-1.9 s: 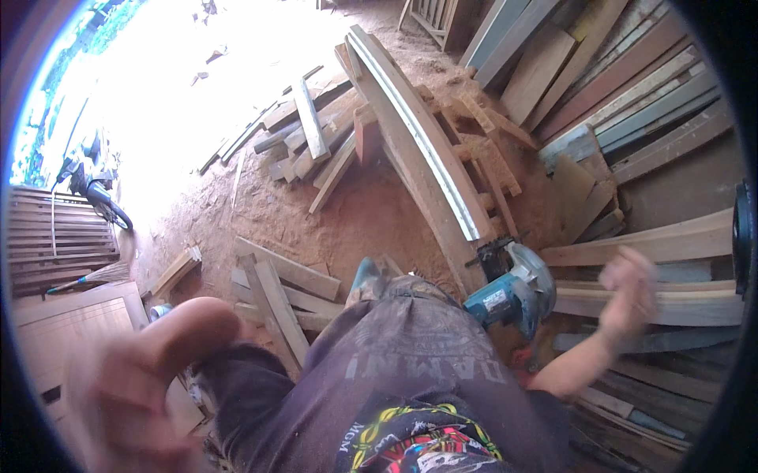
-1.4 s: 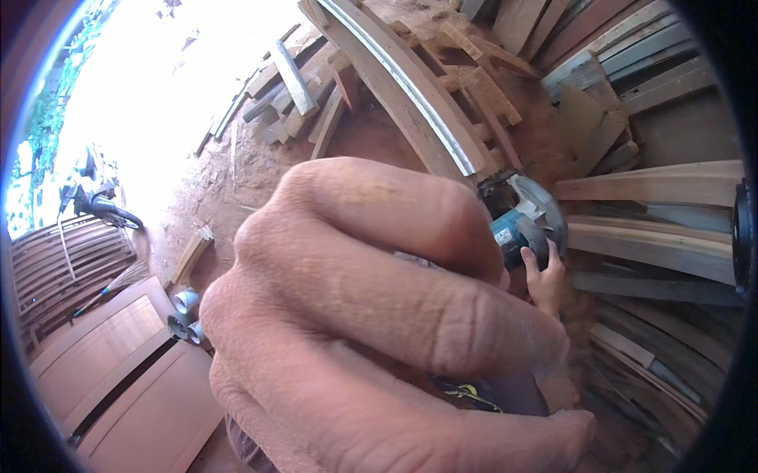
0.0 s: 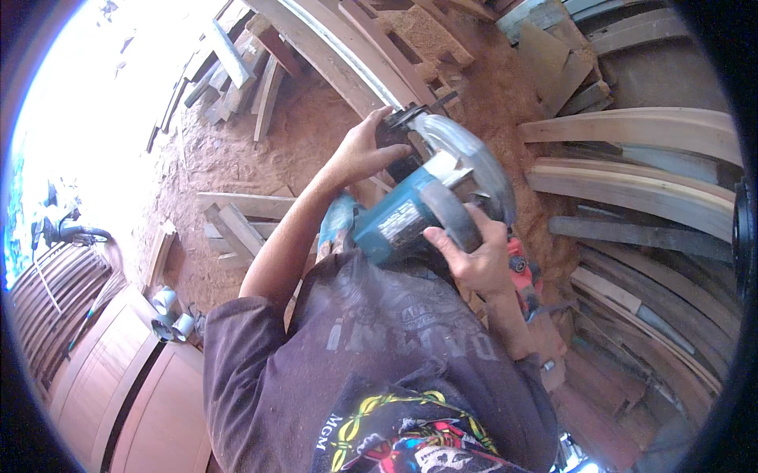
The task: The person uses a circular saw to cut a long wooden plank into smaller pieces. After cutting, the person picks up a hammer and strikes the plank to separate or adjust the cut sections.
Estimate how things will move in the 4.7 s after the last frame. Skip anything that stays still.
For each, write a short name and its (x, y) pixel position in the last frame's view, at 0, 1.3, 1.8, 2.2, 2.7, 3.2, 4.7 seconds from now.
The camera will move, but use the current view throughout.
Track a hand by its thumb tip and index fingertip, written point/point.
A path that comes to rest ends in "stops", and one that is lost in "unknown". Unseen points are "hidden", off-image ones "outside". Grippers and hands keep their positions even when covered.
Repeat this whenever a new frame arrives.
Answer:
left hand: (400, 146)/(389, 110) (374, 138)/(360, 160) (373, 146)/(360, 136) (364, 151)/(358, 154) (364, 151)/(358, 156) (364, 152)/(358, 158) (398, 137)/(393, 109)
right hand: (431, 231)/(441, 214) (411, 242)/(419, 214) (411, 241)/(420, 217) (409, 242)/(418, 216) (409, 241)/(418, 216) (408, 242)/(418, 217) (414, 244)/(430, 232)

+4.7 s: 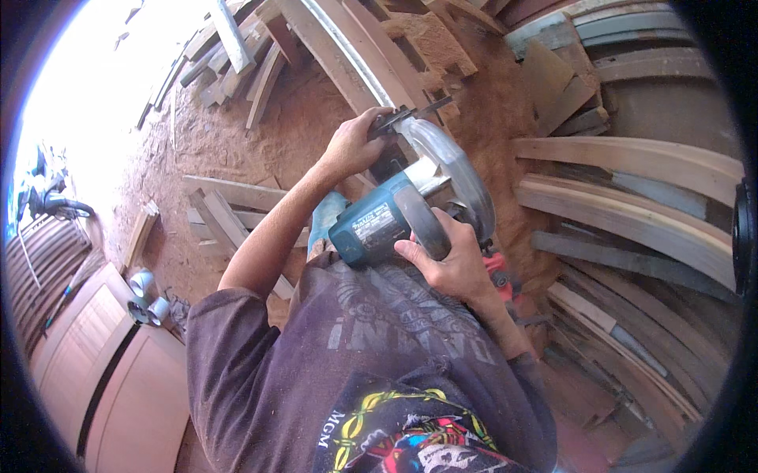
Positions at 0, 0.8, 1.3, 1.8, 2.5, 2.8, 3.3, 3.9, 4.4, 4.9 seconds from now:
teal circular saw: (417, 199) (418, 197) (421, 196) (428, 197) (437, 223) (434, 221) (432, 224) (436, 221) (413, 237) (412, 211)
left hand: (392, 138)/(390, 110) (398, 136)/(397, 107) (400, 137)/(400, 107) (408, 138)/(397, 102) (397, 179)/(398, 161) (388, 175)/(398, 161) (385, 173)/(404, 160) (388, 170)/(406, 160) (520, 243)/(536, 219) (491, 213)/(498, 201)
right hand: (399, 246)/(416, 236) (401, 245)/(419, 236) (405, 244)/(422, 236) (412, 240)/(424, 226) (414, 273)/(437, 251) (414, 271)/(435, 250) (413, 275)/(435, 250) (416, 270)/(436, 250) (389, 249)/(407, 214) (393, 239)/(407, 211)

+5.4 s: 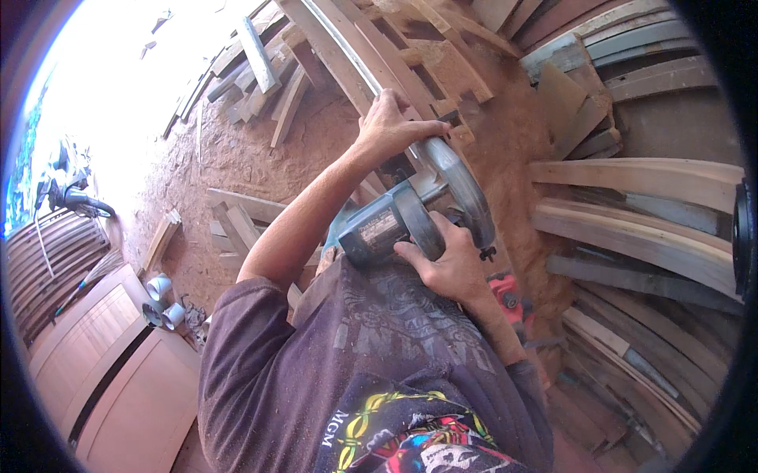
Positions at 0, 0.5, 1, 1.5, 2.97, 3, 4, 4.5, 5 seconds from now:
teal circular saw: (419, 205) (414, 196) (408, 188) (402, 180) (391, 163) (390, 162) (351, 120) (330, 98) (322, 87)
left hand: (441, 130)/(395, 102) (436, 118)/(380, 103) (431, 113)/(376, 100) (424, 105)/(372, 95) (412, 85)/(360, 79) (411, 84)/(360, 78) (371, 46)/(357, 66) (342, 31)/(340, 52) (332, 26)/(331, 44)
right hand: (401, 245)/(413, 230) (394, 235)/(408, 225) (389, 227)/(403, 218) (384, 218)/(396, 208) (369, 198)/(379, 183) (368, 197)/(378, 181) (309, 154)/(332, 135) (292, 134)/(308, 121) (279, 124)/(298, 108)

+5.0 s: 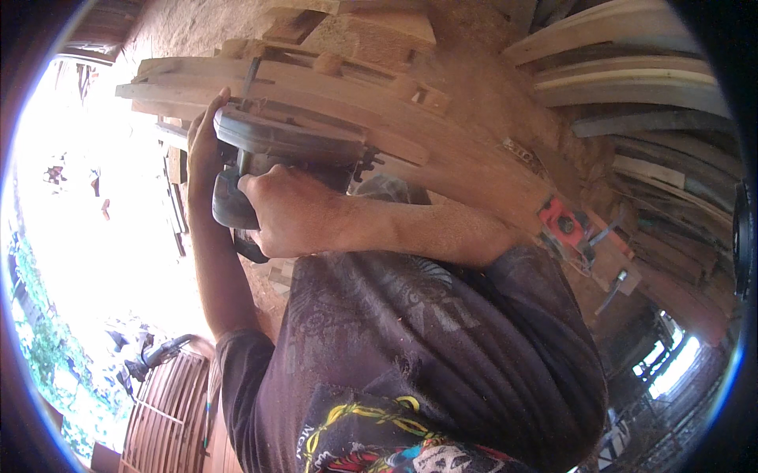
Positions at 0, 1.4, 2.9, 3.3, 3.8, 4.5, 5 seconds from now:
teal circular saw: (263, 156) (237, 157) (219, 166) (217, 163) (220, 160) (213, 158) (201, 152)
left hand: (224, 95)/(239, 105) (201, 93)/(214, 111) (188, 95)/(204, 111) (188, 94)/(202, 111) (190, 90)/(203, 109) (187, 87)/(202, 105) (174, 85)/(191, 101)
right hand: (257, 228)/(259, 200) (220, 220)/(227, 191) (210, 226)/(209, 198) (207, 229)/(208, 198) (210, 218)/(211, 192) (200, 221)/(205, 189) (192, 211)/(193, 181)

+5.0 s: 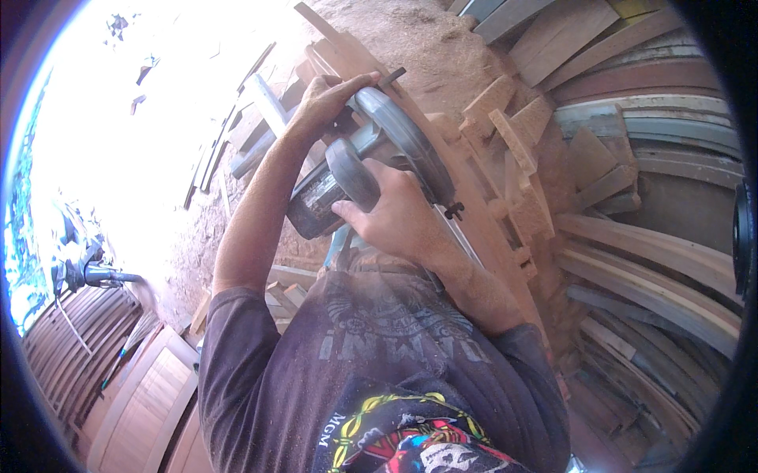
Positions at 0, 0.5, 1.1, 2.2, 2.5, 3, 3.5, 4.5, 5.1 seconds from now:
teal circular saw: (365, 157) (354, 141) (335, 116) (298, 84) (291, 76) (279, 61) (281, 85) (575, 291) (565, 285)
wooden plank with white-painted side: (456, 234) (456, 234) (456, 234) (456, 234) (456, 234) (456, 234) (456, 234) (420, 177) (430, 177)
thin wooden strip: (332, 35) (326, 26) (327, 23) (315, 10) (309, 7) (300, 2) outside (635, 211) (617, 218)
left hand: (372, 77)/(359, 98) (361, 64)/(350, 85) (325, 73)/(339, 47) (295, 28)/(304, 35) (290, 21)/(298, 33) (286, 5)/(294, 20) outside/(265, 10) (426, 193)/(433, 162) (467, 171)/(451, 145)
right hand: (343, 204)/(354, 179) (329, 180)/(340, 156) (301, 155)/(319, 137) (262, 117)/(273, 105) (256, 108)/(265, 99) (240, 94)/(250, 89) (262, 136)/(268, 112) (572, 316)/(578, 309) (568, 304)/(573, 299)

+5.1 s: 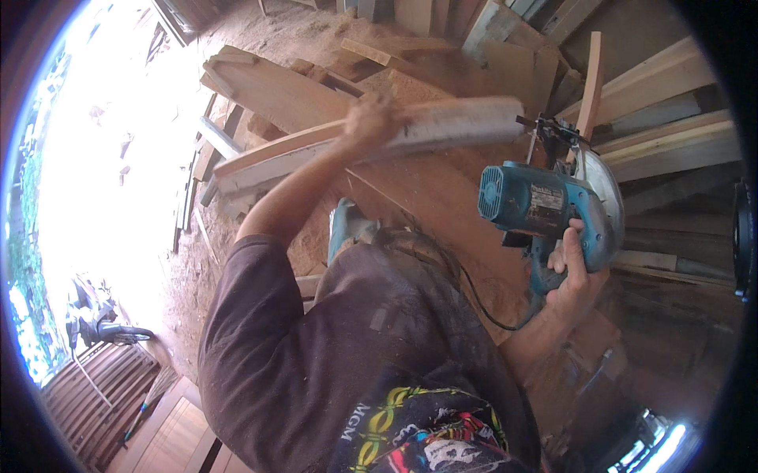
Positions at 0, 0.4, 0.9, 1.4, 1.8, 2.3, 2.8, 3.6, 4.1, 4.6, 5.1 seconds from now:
teal circular saw: (559, 206) (559, 208) (540, 219) (543, 219) (552, 204) (551, 217) (475, 227) (454, 247) (452, 239) (446, 235) (441, 232)
wooden plank with white-painted side: (367, 136) (374, 124) (351, 141) (343, 138) (361, 162) (327, 105) (349, 131) stops
thin wooden strip: (590, 95) (589, 94) (523, 74) (514, 88) (524, 95) (521, 99) (376, 90) hidden hidden hidden hidden
left hand: (413, 123)/(392, 104) (348, 228)/(314, 173) (347, 217)/(343, 181) (375, 180)/(334, 152) (420, 189)/(367, 181) (360, 99)/(309, 111) (490, 115)/(467, 76) (523, 206)/(520, 195) (445, 156)/(395, 142) (435, 150)/(374, 151) (430, 148)/(368, 151)
right hand: (571, 229)/(575, 221) (574, 229)/(578, 222) (564, 236)/(566, 228) (557, 226)/(558, 219) (564, 216)/(565, 210) (556, 233)/(559, 225) (476, 256)/(478, 236) (457, 281)/(465, 265) (458, 283)/(467, 267) (454, 281)/(455, 261) (449, 280)/(449, 257)

